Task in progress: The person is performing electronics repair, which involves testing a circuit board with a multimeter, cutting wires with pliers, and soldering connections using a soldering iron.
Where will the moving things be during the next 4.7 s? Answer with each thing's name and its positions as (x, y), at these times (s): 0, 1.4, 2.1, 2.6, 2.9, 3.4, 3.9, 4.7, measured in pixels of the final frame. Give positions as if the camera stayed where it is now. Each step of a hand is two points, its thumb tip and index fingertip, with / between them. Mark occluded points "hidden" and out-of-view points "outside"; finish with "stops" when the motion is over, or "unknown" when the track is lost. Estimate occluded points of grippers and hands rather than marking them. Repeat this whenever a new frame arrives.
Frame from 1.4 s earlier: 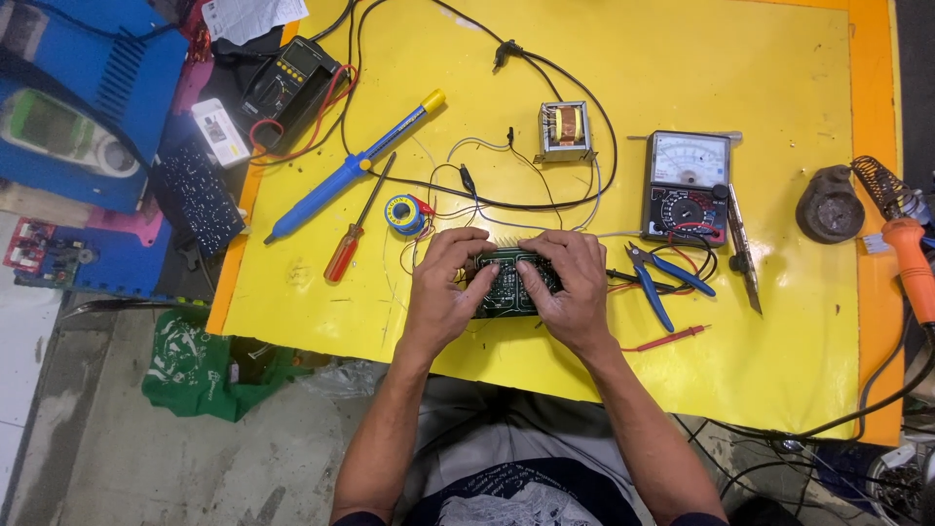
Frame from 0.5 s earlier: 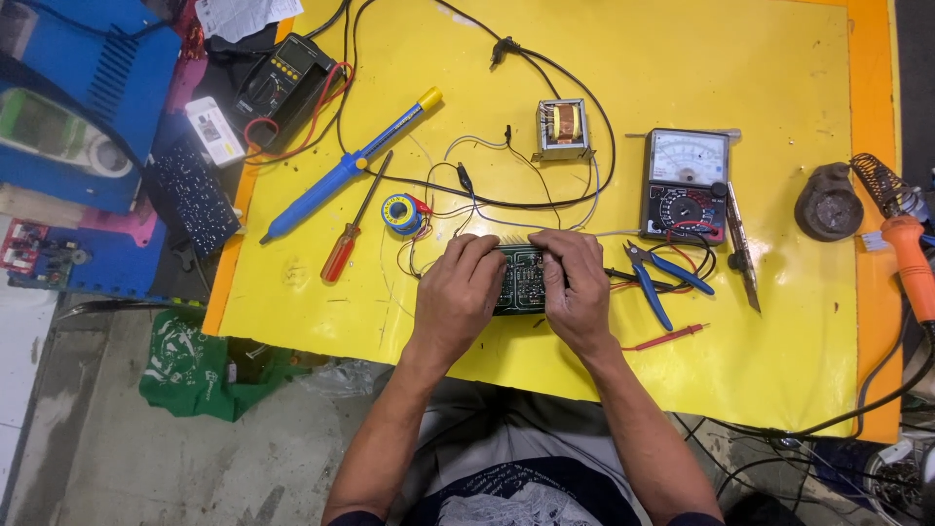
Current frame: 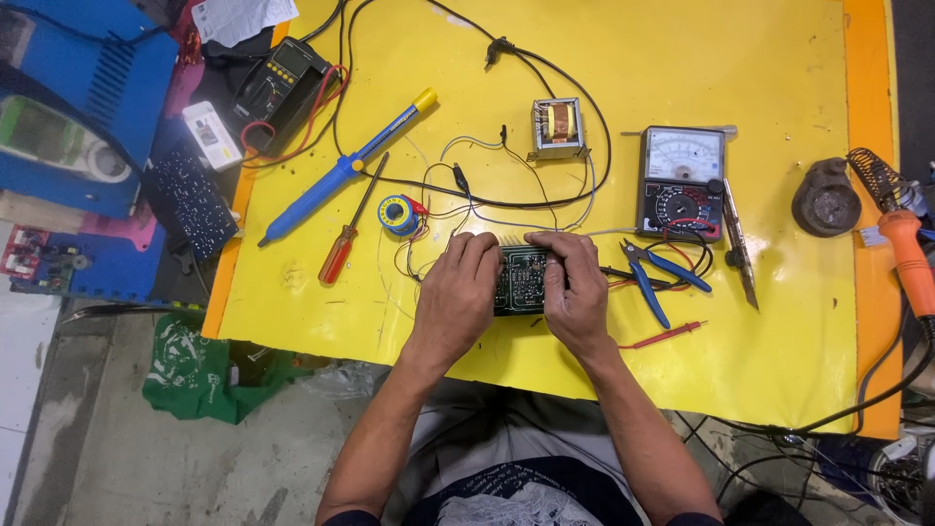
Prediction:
left hand: (497, 257)/(500, 252) (484, 282)/(482, 275) (480, 271)/(477, 265) (474, 282)/(471, 276) (471, 279)/(468, 273) (476, 270)/(473, 265) (476, 271)/(472, 270) (472, 270)/(466, 264)
right hand: (554, 252)/(536, 240) (517, 259)/(528, 242) (515, 251)/(524, 232) (517, 259)/(526, 242) (516, 257)/(525, 241) (520, 250)/(523, 235) (513, 257)/(521, 236) (492, 260)/(507, 234)

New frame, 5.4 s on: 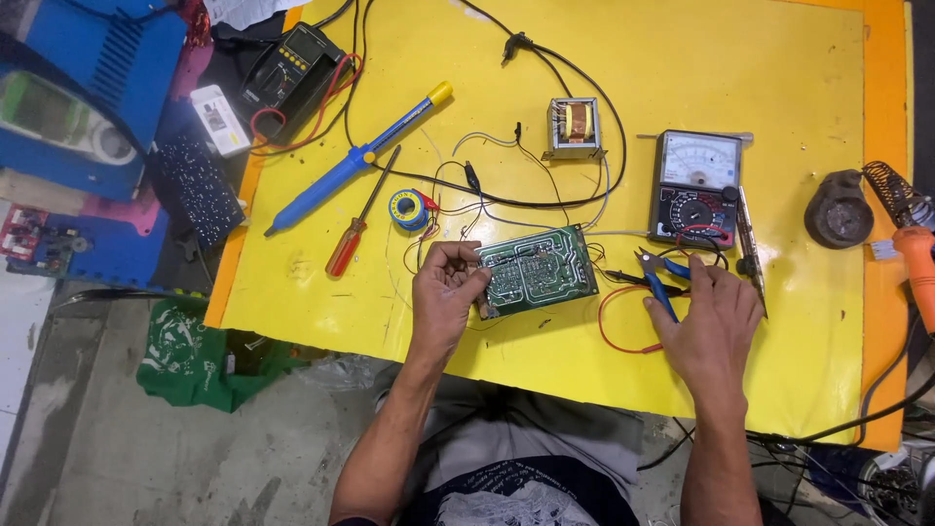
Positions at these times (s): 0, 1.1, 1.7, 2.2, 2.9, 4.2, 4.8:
green circuit board: (533, 270) (521, 290) (519, 289) (520, 291) (529, 278) (541, 256) (541, 256)
blue-handled cutting pliers: (662, 276) (541, 275) (537, 274) (537, 275) (605, 276) (526, 327) (528, 327)
left hand: (487, 276)/(476, 262) (490, 294)/(486, 285) (481, 300)/(468, 280) (480, 294)/(467, 287) (480, 289)/(481, 291) (488, 275)/(497, 277) (490, 279)/(495, 274)
right hand: (652, 301)/(693, 265) (527, 279)/(532, 247) (515, 280)/(532, 251) (514, 281)/(533, 251) (577, 268)/(589, 262) (528, 302)/(500, 308) (521, 297)/(501, 314)

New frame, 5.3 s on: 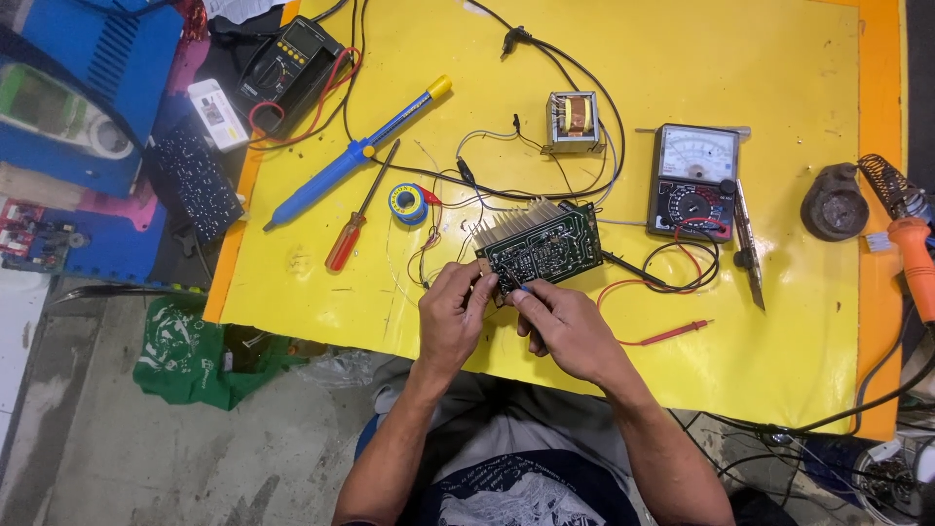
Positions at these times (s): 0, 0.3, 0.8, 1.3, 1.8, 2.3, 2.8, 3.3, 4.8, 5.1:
green circuit board: (539, 250) (539, 250) (539, 248) (540, 249) (540, 248) (541, 250) (538, 247) (539, 249) (519, 241) (519, 243)
blue-handled cutting pliers: (524, 304) (525, 301) (524, 298) (525, 299) (525, 298) (525, 298) (529, 304) (609, 218) (573, 320) (611, 270)
left hand: (492, 276)/(494, 268) (492, 276)/(492, 267) (490, 275)/(480, 264) (491, 279)/(482, 270) (491, 277)/(488, 274) (491, 275)/(491, 272) (487, 273)/(490, 270) (484, 263)/(491, 265) (544, 234)/(538, 228) (544, 233)/(541, 230)
right hand: (516, 295)/(511, 311) (521, 296)/(514, 308) (521, 296)/(513, 310) (517, 297)/(509, 312) (517, 297)/(509, 311) (519, 295)/(513, 314) (517, 298)/(510, 314) (585, 218)/(587, 192) (560, 306)/(551, 301) (604, 256)/(595, 241)

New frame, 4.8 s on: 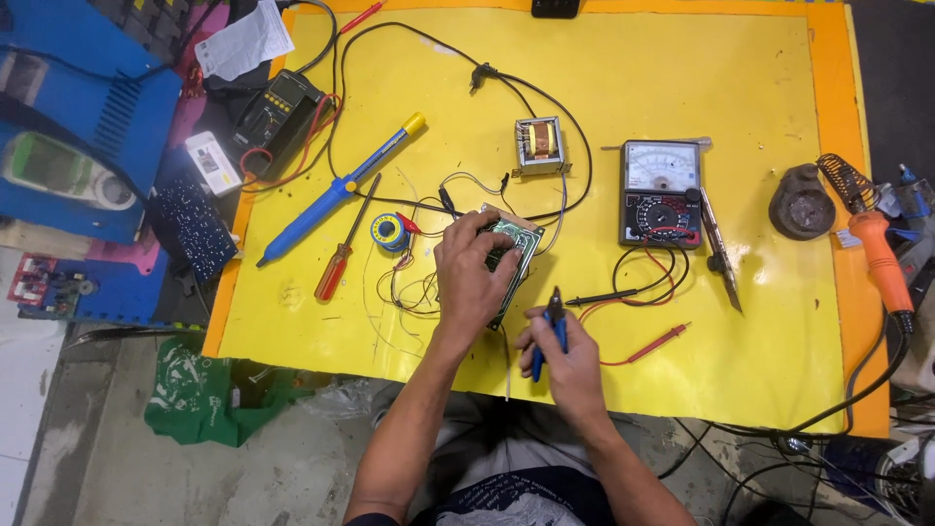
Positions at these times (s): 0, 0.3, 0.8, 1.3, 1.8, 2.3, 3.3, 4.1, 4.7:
blue-handled cutting pliers: (551, 333) (583, 283) hidden hidden hidden hidden (546, 280) (545, 290) (618, 278)
left hand: (517, 252)/(511, 247) (516, 251)/(513, 249) (519, 267)/(522, 260) (516, 267)/(522, 259) (516, 265)/(522, 260) (514, 264)/(522, 261) (520, 263)/(525, 261) (514, 264)/(519, 262) (523, 250)/(522, 247)
right hand: (536, 320)/(529, 315) (573, 269)/(565, 255) (549, 274)/(536, 249) (547, 274)/(532, 246) (547, 274)/(531, 247) (545, 270)/(534, 248) (548, 287)/(535, 257) (543, 281)/(545, 243) (540, 246)/(538, 212)

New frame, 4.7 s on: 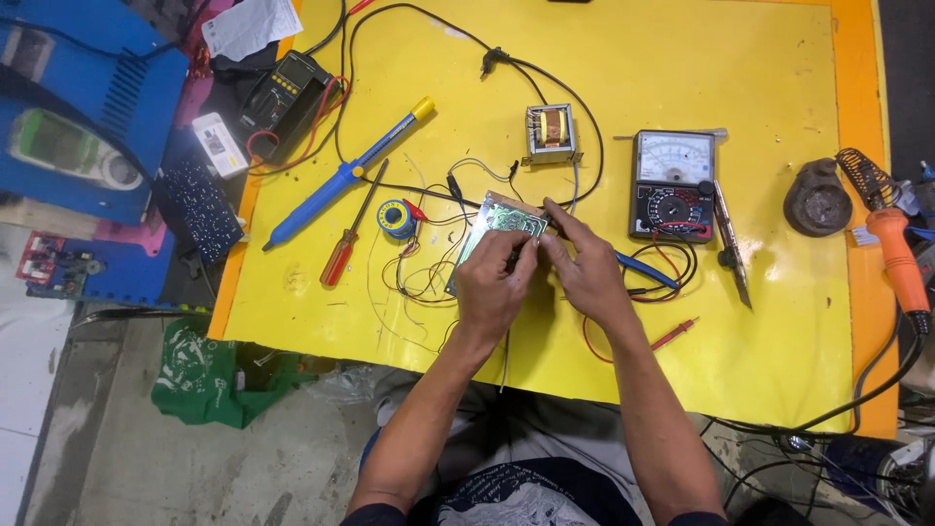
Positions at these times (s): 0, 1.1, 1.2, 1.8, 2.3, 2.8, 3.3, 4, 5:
orange soldering iron: (894, 241) (894, 241) (894, 241) (894, 241) (894, 241) (926, 295) (712, 235) (652, 257) (649, 265)
left hand: (531, 240)/(530, 237) (461, 353)/(454, 323) (466, 341)/(462, 317) (479, 347)/(474, 327) (464, 308)/(466, 288) (486, 279)/(484, 282) (515, 265)/(515, 271) (523, 276)/(523, 275) (524, 279)/(526, 281)
right hand: (548, 237)/(547, 202) (557, 271)/(571, 258) (521, 319)/(525, 318) (490, 347)/(492, 336) (811, 247)/(800, 236) (927, 297)/outside (711, 238)/(719, 220) (668, 253)/(652, 242) (660, 257)/(648, 253)

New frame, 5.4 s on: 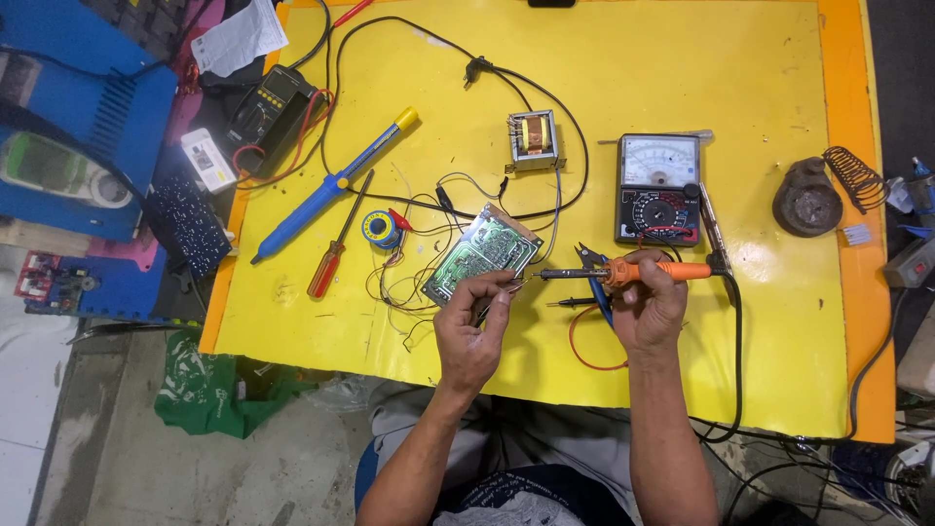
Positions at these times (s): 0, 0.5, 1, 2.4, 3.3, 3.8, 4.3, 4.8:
green circuit board: (482, 262) (482, 262) (482, 262) (482, 262) (482, 262) (480, 264) (489, 280) (491, 285)
orange soldering iron: (636, 272) (634, 273) (633, 273) (632, 275) (645, 273) (560, 240) (565, 285) (571, 303)
left hand: (505, 295)/(507, 296) (504, 296)/(504, 299) (504, 296)/(504, 298) (507, 294)/(507, 297) (501, 292)/(503, 295) (457, 284)/(458, 285) (475, 297)/(475, 300) (486, 302)/(480, 303)
right hand: (644, 263)/(635, 261) (640, 264)/(630, 262) (638, 266)/(629, 265) (639, 266)/(627, 266) (660, 263)/(649, 256) (535, 262)/(546, 225) (529, 303)/(552, 274) (528, 316)/(558, 297)

